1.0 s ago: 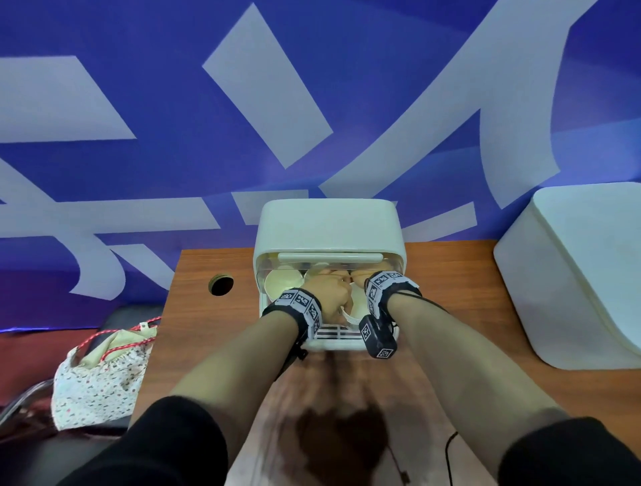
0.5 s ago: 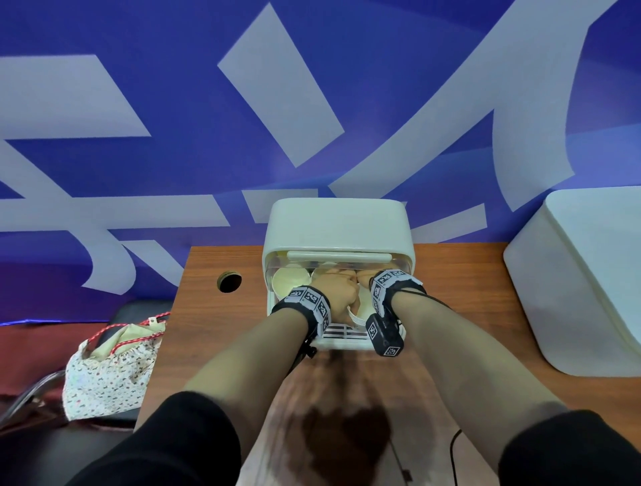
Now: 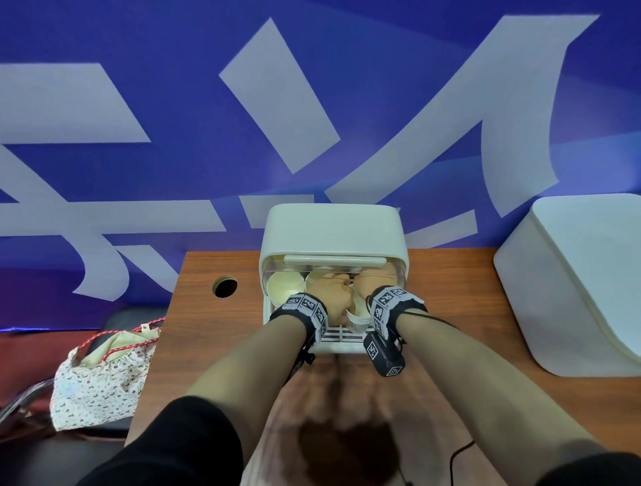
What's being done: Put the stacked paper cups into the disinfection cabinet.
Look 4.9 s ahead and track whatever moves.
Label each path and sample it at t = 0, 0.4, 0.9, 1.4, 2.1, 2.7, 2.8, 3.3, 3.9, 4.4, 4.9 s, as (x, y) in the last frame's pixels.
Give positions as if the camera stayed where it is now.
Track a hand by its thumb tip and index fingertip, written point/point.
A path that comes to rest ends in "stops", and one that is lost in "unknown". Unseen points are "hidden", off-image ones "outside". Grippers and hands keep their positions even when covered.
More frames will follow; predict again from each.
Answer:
stack of white paper cups: (360, 310) (362, 307) (375, 290) (369, 297) (370, 297) (371, 295) (373, 294) (370, 312) (365, 342) stops
stack of white paper cups: (317, 281) (317, 281) (317, 281) (317, 281) (317, 281) (317, 281) (317, 281) (335, 300) (330, 318) stops
clear cabinet door with white handle: (335, 263) (335, 263) (335, 263) (335, 263) (335, 263) (335, 263) (335, 263) (335, 263) (340, 262) (338, 263) (337, 282)
left hand: (350, 320)/(347, 311) (362, 324)/(351, 312) (366, 309)/(372, 293) (307, 303)/(302, 282) (297, 299)/(302, 284) (312, 303)/(317, 292) (309, 299)/(315, 293) (326, 298)/(330, 283) (319, 260)/(330, 254) (319, 260)/(330, 253) (329, 296)/(331, 284)
right hand: (363, 273)/(366, 273) (366, 268)/(362, 271) (374, 308)/(370, 290) (378, 306)/(370, 297) (380, 299)/(371, 299) (346, 296)/(342, 288) (344, 295)/(343, 289) (348, 296)/(342, 287) (363, 262)/(349, 249) (358, 261)/(344, 252) (341, 294)/(344, 286)

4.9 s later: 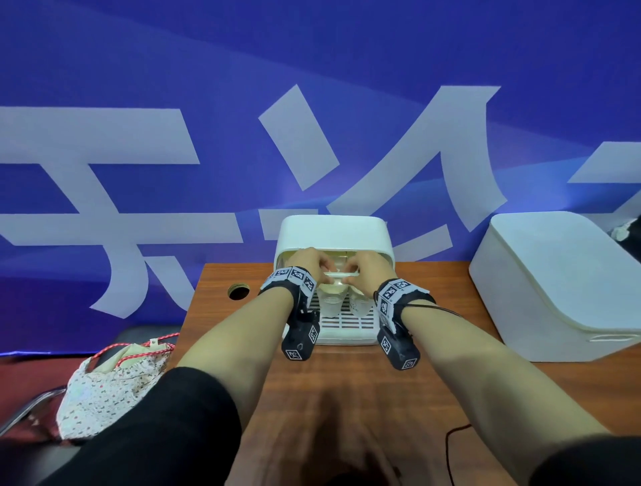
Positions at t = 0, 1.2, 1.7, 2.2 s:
clear cabinet door with white handle: (338, 273) (333, 296) stops
left hand: (331, 282)/(333, 273) (323, 302)/(272, 305) (305, 289)/(286, 307) (310, 283)/(304, 296)
right hand: (341, 280)/(343, 275) (377, 290)/(400, 298) (375, 285)/(397, 307) (377, 281)/(399, 303)

